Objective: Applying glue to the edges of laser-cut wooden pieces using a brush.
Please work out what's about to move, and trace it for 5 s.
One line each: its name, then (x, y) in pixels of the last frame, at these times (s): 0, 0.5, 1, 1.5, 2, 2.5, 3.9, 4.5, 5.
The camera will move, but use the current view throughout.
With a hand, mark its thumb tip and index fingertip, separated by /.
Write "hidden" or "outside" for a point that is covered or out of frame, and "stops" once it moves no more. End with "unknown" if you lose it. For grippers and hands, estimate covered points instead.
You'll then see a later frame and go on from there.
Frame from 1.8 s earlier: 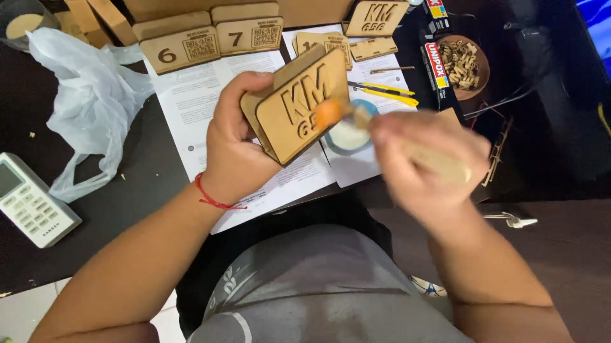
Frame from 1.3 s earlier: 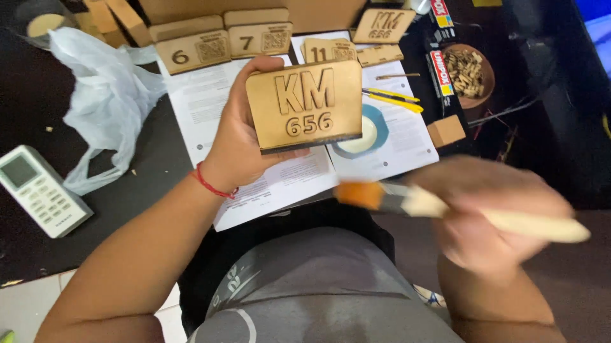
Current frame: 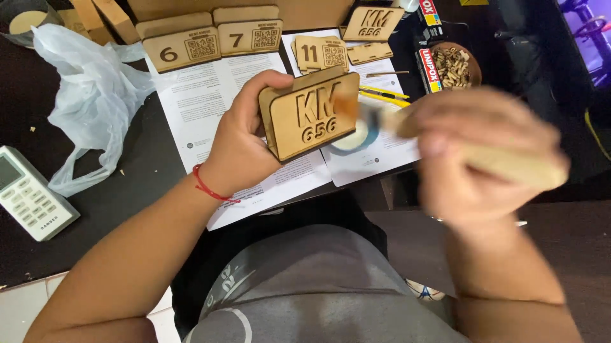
wooden stand marked 5 and KM 656: (310, 112) (308, 110) (288, 108) (277, 130) (270, 142) (261, 142) (315, 72) (312, 81) (302, 79)
flat brush with wooden handle and orange bristles: (444, 138) (459, 100) (489, 183) (480, 186) (430, 171) (387, 145) (483, 176) (376, 110) (377, 108)
left hand: (315, 150)/(291, 84) (309, 142)/(291, 87) (293, 126)/(287, 86) (274, 166)/(299, 116) (251, 151)/(240, 135) (240, 149)/(237, 142) (285, 51)/(280, 66) (288, 77)/(287, 67) (277, 77)/(287, 69)
right hand: (429, 129)/(418, 137) (459, 82)/(457, 84) (486, 170)/(485, 172) (478, 176)/(475, 176) (419, 164)/(418, 163) (374, 141)/(369, 144) (481, 175)/(470, 168) (370, 111)/(369, 112) (375, 101)/(372, 116)

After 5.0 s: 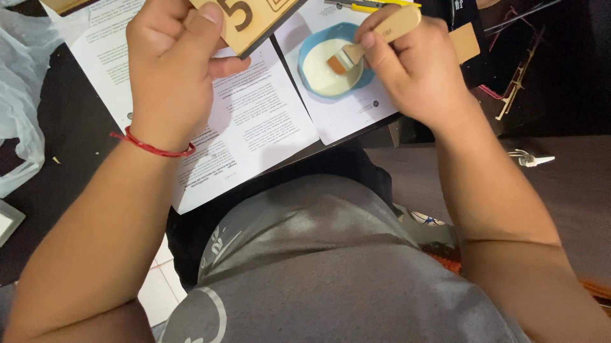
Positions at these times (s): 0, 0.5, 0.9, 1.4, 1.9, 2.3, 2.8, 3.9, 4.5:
wooden stand marked 5 and KM 656: (253, 10) (267, 10) (276, 17) (278, 14) (275, 5) (282, 6) (276, 2) (286, 7) (282, 4)
flat brush with wooden handle and orange bristles: (372, 41) (417, 32) (445, 10) (321, 45) (318, 41) outside (293, 96) (329, 43) (302, 95)
left hand: (213, 11)/outside (225, 23)/outside (248, 37)/(254, 6) (261, 56)/(265, 15) (265, 61)/outside (274, 65)/(265, 6) (265, 59)/(266, 34) (270, 61)/(270, 19) (269, 56)/(271, 22)
right hand: (368, 31)/(365, 54) (439, 14)/(419, 24) outside/(453, 3) (314, 54)/(307, 39) (311, 56)/(306, 44) outside (291, 108)/(280, 97) (337, 51)/(316, 42) (298, 110)/(290, 91)

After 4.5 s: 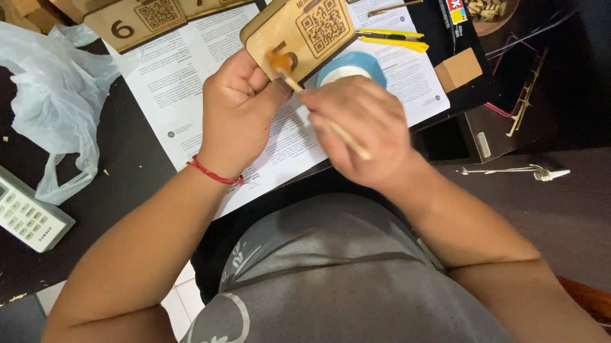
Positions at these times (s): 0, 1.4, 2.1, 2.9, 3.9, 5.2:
wooden stand marked 5 and KM 656: (300, 38) (301, 46) (310, 48) (289, 40) (243, 100) hidden
flat brush with wooden handle and orange bristles: (317, 107) (454, 24) (424, 69) (502, 64) (463, 119) (410, 73)
left hand: (289, 80)/(291, 52) (283, 83)/(285, 49) (286, 82)/(289, 43) (249, 91)/(260, 27) (202, 141)/(238, 90) (217, 41)/(209, 80)
right hand: (314, 119)/(307, 104) (459, 18)/(439, 26) (433, 73)/(427, 55) (534, 71)/(520, 61) (486, 113)/(465, 114) (412, 70)/(402, 71)

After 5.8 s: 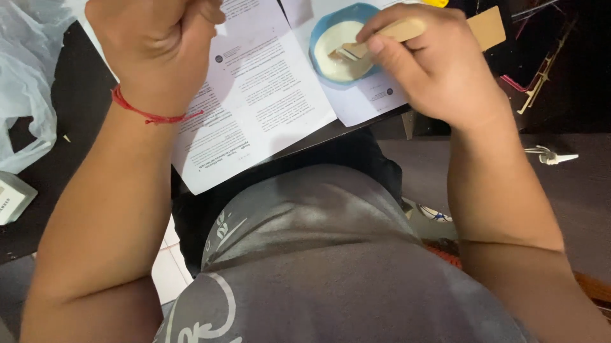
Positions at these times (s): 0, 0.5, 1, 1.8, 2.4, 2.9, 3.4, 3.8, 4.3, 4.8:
flat brush with wooden handle and orange bristles: (376, 42) (449, 25) outside (403, 17) outside outside outside outside outside (398, 13)
left hand: outside/(210, 23) (259, 19)/(272, 22) (269, 36)/(280, 37) (261, 39)/(267, 54) (266, 39)/(273, 60) (275, 49)/(285, 56) (273, 51)/(286, 48) (268, 45)/(276, 47) (252, 42)/(271, 43) (253, 36)/(258, 57)
right hand: (370, 36)/(364, 43) (479, 12)/(457, 21) outside (403, 7)/outside (489, 30)/outside outside outside outside outside outside

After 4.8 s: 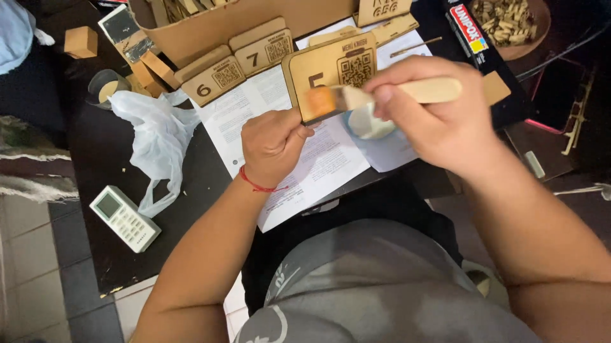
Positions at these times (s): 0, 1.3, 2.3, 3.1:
wooden stand marked 5 and KM 656: (331, 78) (342, 85) (336, 78) (331, 79)
flat brush with wooden handle and orange bristles: (382, 96) (427, 86) (488, 80) (418, 124)
left hand: (303, 121)/(306, 132) (281, 123)/(307, 128) (290, 125)/(299, 135) (294, 125)/(302, 132)
right hand: (378, 90)/(369, 91) (425, 94)/(411, 90) (497, 69)/(488, 67) (409, 113)/(397, 119)

